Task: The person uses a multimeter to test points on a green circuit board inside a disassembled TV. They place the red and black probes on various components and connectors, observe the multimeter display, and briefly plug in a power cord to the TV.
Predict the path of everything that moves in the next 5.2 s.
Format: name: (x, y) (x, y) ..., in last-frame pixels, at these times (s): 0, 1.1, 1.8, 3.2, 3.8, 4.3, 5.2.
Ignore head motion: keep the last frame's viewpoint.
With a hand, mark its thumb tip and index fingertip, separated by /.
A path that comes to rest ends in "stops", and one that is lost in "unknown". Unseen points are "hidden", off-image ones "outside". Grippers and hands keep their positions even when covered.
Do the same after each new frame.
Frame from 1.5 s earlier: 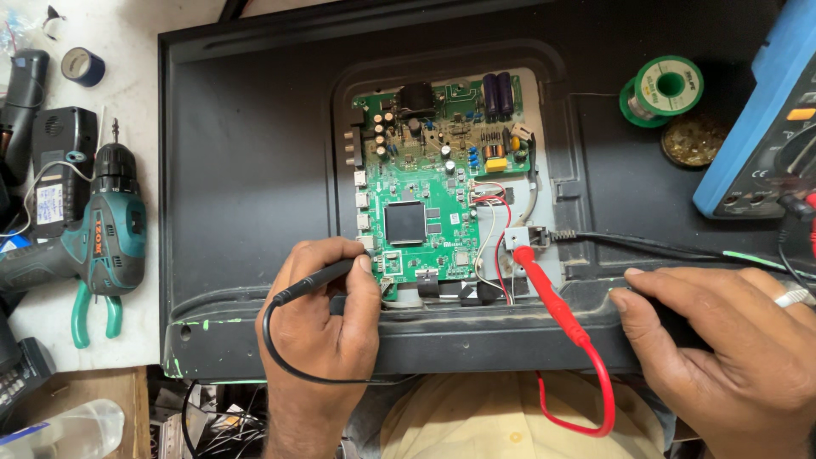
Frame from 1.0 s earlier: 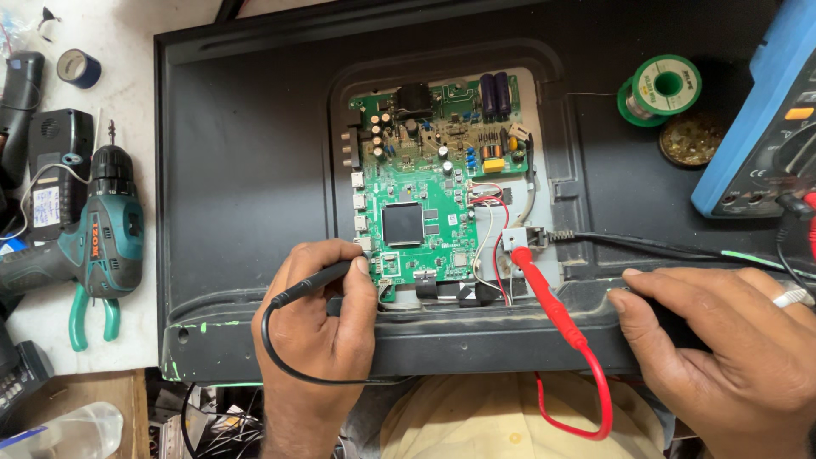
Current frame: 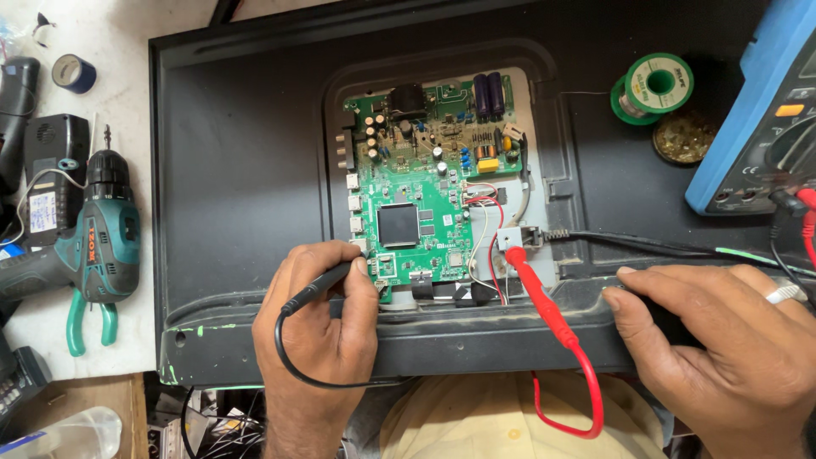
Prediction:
black multimeter probe: (320, 284) (303, 287) (328, 298) (332, 295) (332, 297) (340, 296) (340, 300)
left hand: (357, 262)/(351, 255) (347, 266)/(343, 256) (373, 281)/(369, 271) (377, 280)/(374, 270) (381, 281)/(377, 269) stops

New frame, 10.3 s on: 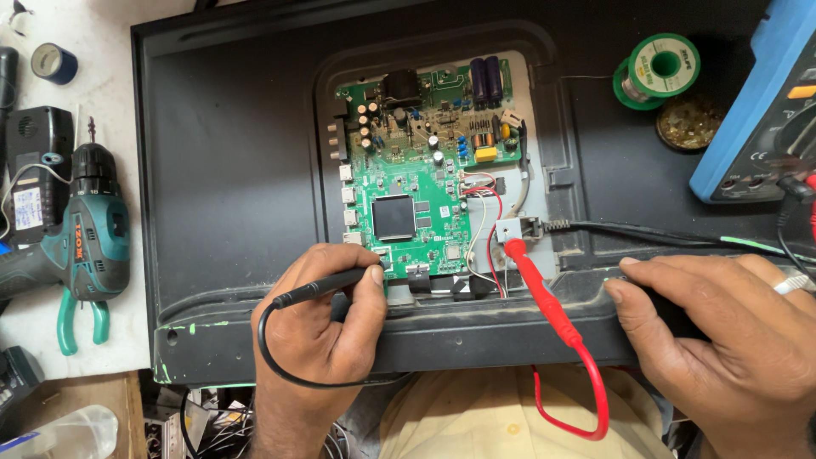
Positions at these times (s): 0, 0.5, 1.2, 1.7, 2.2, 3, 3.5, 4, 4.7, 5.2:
black multimeter probe: (324, 286) (324, 284) (324, 282) (322, 282) (320, 282) (323, 279) (305, 293) (342, 309) (350, 308) (306, 256)
left hand: (370, 273)/(370, 261) (370, 273)/(370, 264) (369, 271)/(370, 262) (369, 269)/(368, 256) (369, 270)/(368, 258) (370, 269)/(370, 256) (365, 269)/(359, 252) (366, 267)/(360, 225) (382, 267)/(378, 229) (362, 210)/(355, 189)

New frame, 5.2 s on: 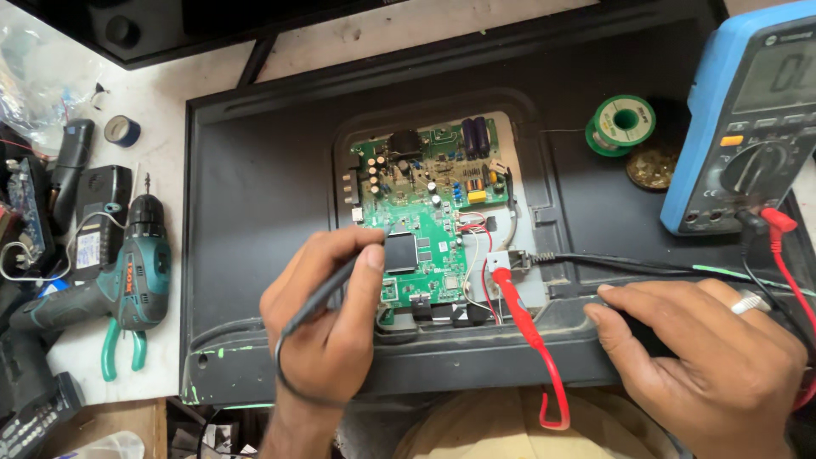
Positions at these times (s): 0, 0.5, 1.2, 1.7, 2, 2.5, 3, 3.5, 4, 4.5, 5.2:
black multimeter probe: (325, 291) (329, 193) (340, 194) (345, 193) (341, 193) (329, 212) (355, 223) (366, 222) stops
left hand: (373, 251)/(367, 233) (376, 186)/(373, 179) (376, 190)/(374, 191) (379, 190)/(377, 190) (377, 188)/(375, 189) (373, 205)/(375, 205) (395, 223)/(394, 219) stops

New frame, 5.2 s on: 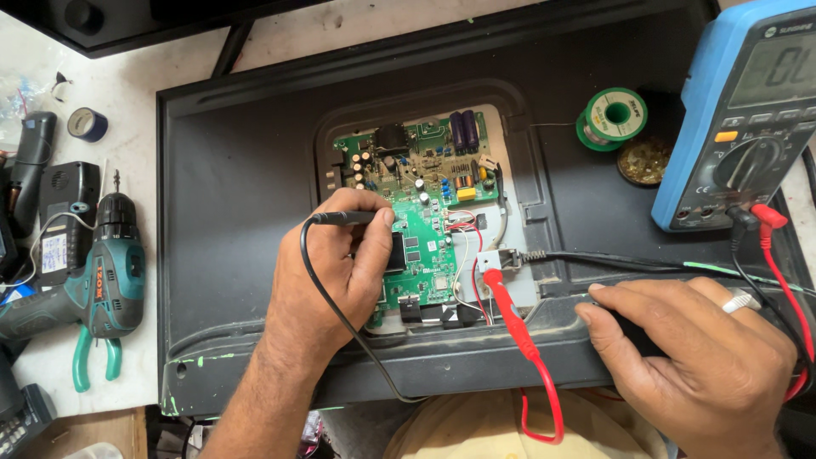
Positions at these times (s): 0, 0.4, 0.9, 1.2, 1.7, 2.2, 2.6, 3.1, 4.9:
black multimeter probe: (347, 218) (349, 215) (339, 247) (354, 273) (363, 361) (370, 355) (417, 309) (413, 296) hidden
rotary dial of the blue multimeter: (748, 166) (748, 166) (748, 166) (748, 166) (748, 166) (748, 166) (748, 166) (748, 166) (743, 145)
left hand: (384, 217)/(383, 215) (384, 217)/(383, 214) (387, 226)/(390, 216) (395, 221)/(397, 191) (399, 336)/(391, 316) (408, 327)/(396, 303) (447, 292)/(429, 242) (446, 293)/(423, 243) unknown
right hand: (590, 300)/(608, 288) (589, 300)/(607, 288) (590, 299)/(608, 286) (584, 268)/(591, 241) (466, 185)/(501, 172) (472, 176)/(487, 167) (475, 176)/(483, 169) (492, 173)/(513, 171) (692, 158)/(722, 138)

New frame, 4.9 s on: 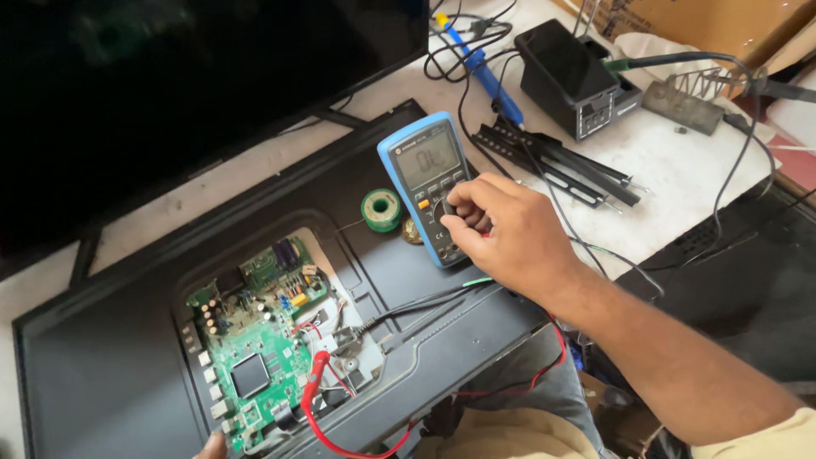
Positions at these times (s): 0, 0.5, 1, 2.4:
black multimeter probe: hidden outside outside (319, 353)
red multimeter probe: (314, 379) (314, 379) (314, 379) (540, 369)
right hand: (443, 222)/(452, 204) (450, 228)/(444, 207) (484, 180)/(492, 173) (556, 406)/(532, 355)

